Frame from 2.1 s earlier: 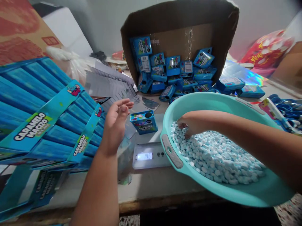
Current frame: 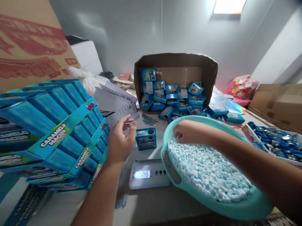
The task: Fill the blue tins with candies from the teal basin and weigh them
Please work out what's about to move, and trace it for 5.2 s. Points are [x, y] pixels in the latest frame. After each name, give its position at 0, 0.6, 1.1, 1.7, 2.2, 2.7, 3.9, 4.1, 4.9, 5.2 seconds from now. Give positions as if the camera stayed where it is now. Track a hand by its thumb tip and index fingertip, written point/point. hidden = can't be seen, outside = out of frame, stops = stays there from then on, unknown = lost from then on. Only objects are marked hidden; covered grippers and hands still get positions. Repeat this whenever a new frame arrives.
left hand: [136, 123]/[131, 115] [135, 126]/[131, 114] [136, 125]/[134, 116] [139, 126]/[138, 120] [138, 126]/[137, 119] [139, 128]/[138, 119] [137, 124]/[135, 118] [140, 125]/[138, 120] [139, 126]/[138, 119] [137, 125]/[135, 118]
right hand: [182, 141]/[179, 142] [154, 128]/[148, 129] [161, 126]/[159, 127] [183, 160]/[181, 155] [172, 133]/[173, 135] [153, 131]/[151, 131] [177, 141]/[174, 140] [178, 163]/[176, 156] [166, 130]/[165, 130] [149, 130]/[146, 128]

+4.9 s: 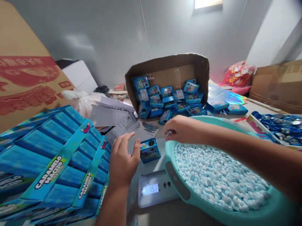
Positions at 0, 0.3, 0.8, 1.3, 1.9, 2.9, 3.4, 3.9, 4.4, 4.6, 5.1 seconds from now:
blue candy tin: [150, 151] [150, 151] [150, 151] [150, 151] [150, 151] [150, 151] [150, 151] [150, 151] [156, 144] stops
left hand: [138, 140]/[135, 133] [135, 140]/[132, 133] [138, 142]/[138, 135] [141, 144]/[143, 139] [131, 142]/[131, 136] [128, 142]/[118, 129] [136, 144]/[132, 133] [143, 142]/[138, 132] [153, 149]/[157, 140] [158, 154]/[168, 147] [159, 149]/[153, 138]
right hand: [166, 139]/[165, 140] [149, 142]/[145, 141] [164, 139]/[159, 144] [192, 180]/[186, 168] [186, 153]/[189, 157] [163, 141]/[161, 143] [197, 173]/[191, 163] [191, 162]/[188, 162] [173, 130]/[168, 136] [174, 129]/[169, 136] [169, 132]/[169, 142]

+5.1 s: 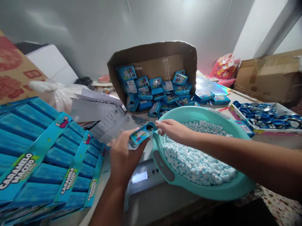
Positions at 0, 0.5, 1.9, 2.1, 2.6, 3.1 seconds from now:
blue candy tin: [143, 134] [139, 140] [139, 140] [144, 138] [2, 198] hidden
left hand: [146, 140]/[139, 130] [129, 132]/[123, 124] [123, 131]/[124, 127] [149, 140]/[141, 125] [38, 169]/outside unknown
right hand: [156, 123]/[156, 133] [174, 157]/[171, 151] [176, 150]/[175, 151] [174, 159]/[167, 151] unknown

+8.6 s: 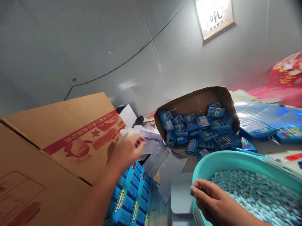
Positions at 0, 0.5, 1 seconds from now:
left hand: [147, 148]/[147, 146] [203, 218]/[198, 186] [173, 206]/[184, 194]
right hand: [187, 186]/[193, 198] [191, 185]/[185, 197] [184, 199]/[185, 209]

